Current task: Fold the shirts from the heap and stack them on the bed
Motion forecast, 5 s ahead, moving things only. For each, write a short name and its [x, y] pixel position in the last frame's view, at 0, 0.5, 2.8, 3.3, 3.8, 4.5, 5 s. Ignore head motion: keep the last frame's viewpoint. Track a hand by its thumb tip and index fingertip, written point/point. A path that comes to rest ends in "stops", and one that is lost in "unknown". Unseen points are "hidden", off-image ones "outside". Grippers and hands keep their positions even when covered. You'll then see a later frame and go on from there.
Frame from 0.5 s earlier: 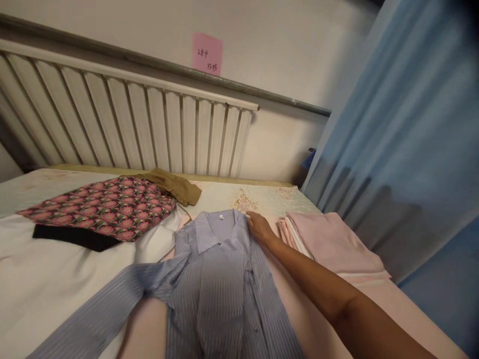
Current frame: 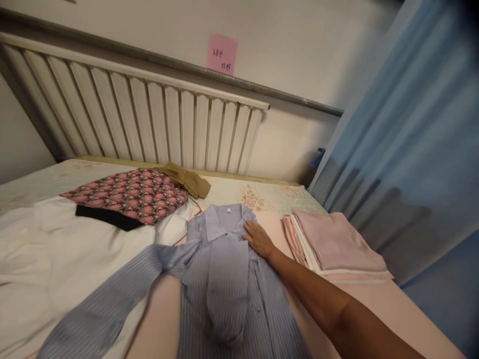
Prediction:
blue striped shirt: [225, 289] [228, 294] hidden [235, 313] [235, 296] [233, 299] [232, 305]
right hand: [244, 235]/[244, 225] [248, 243]/[249, 240] unknown

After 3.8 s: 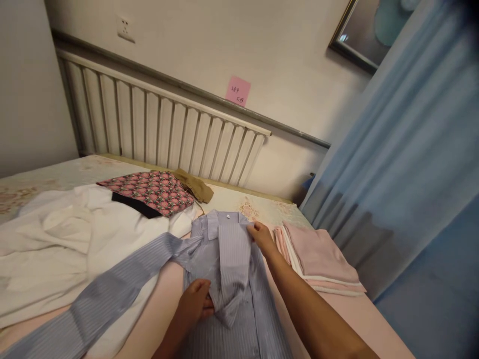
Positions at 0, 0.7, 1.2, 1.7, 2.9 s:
blue striped shirt: [231, 284] [228, 288] [228, 291] [228, 292] [230, 295]
right hand: [249, 230]/[247, 230] [245, 290]/[248, 287] [229, 309]/[237, 306] [241, 305]/[244, 305] [261, 311]/[253, 309]

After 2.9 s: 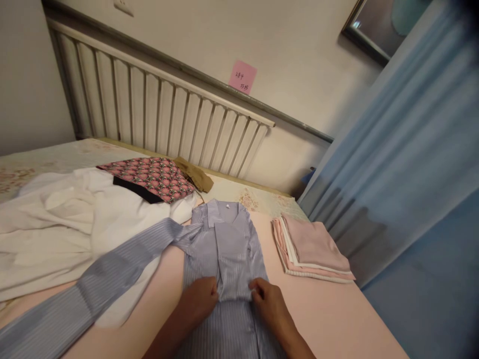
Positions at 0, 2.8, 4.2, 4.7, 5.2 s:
blue striped shirt: [228, 277] [228, 272] [244, 287] [242, 273] [240, 272]
left hand: [210, 291]/[211, 295] [208, 265]/[210, 259] unknown
right hand: [257, 293]/[250, 290] [346, 175]/[321, 171] [349, 158]/[327, 160] [317, 184]/[312, 194] [304, 213]/[306, 216]

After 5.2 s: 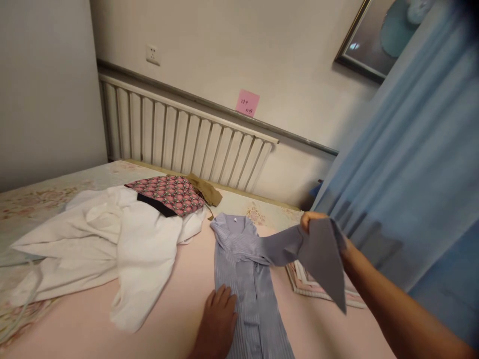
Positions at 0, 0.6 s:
blue striped shirt: [245, 284] [241, 273]
right hand: [305, 227]/[307, 230] [225, 230]/[225, 231]

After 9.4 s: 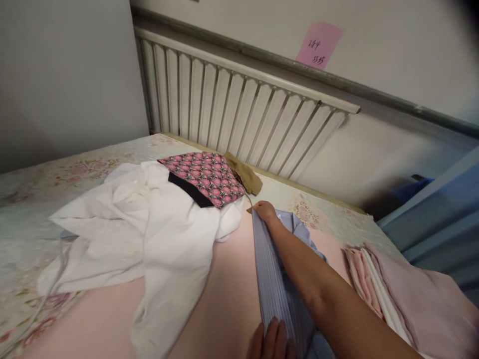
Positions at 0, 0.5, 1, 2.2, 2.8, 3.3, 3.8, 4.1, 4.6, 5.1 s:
blue striped shirt: [281, 289] [281, 289] [282, 290] [317, 356] [315, 347] outside [316, 351] outside outside outside
left hand: [291, 347]/[289, 344] [293, 347]/[290, 342] [293, 350]/[292, 343] outside/[298, 347] outside/[297, 348] [281, 358]/[296, 344] outside/[301, 336] outside outside outside
right hand: [254, 207]/[254, 209] [254, 207]/[254, 209] [252, 208]/[256, 208] outside outside outside unknown

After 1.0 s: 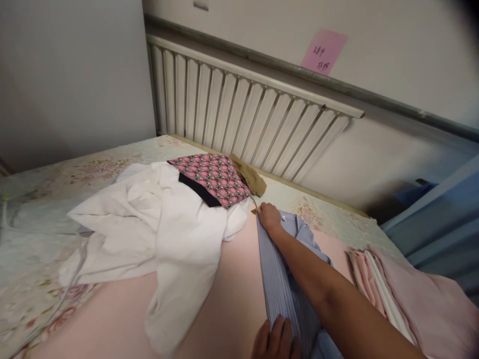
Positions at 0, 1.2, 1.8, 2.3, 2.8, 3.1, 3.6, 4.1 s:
blue striped shirt: [287, 289] [322, 352] [320, 344] [327, 357] [322, 348] outside outside outside
left hand: [299, 347]/[297, 340] outside/[303, 344] outside/[303, 345] [287, 355]/[301, 341] outside/[306, 333] outside outside outside
right hand: [257, 209]/[260, 209] outside outside outside unknown

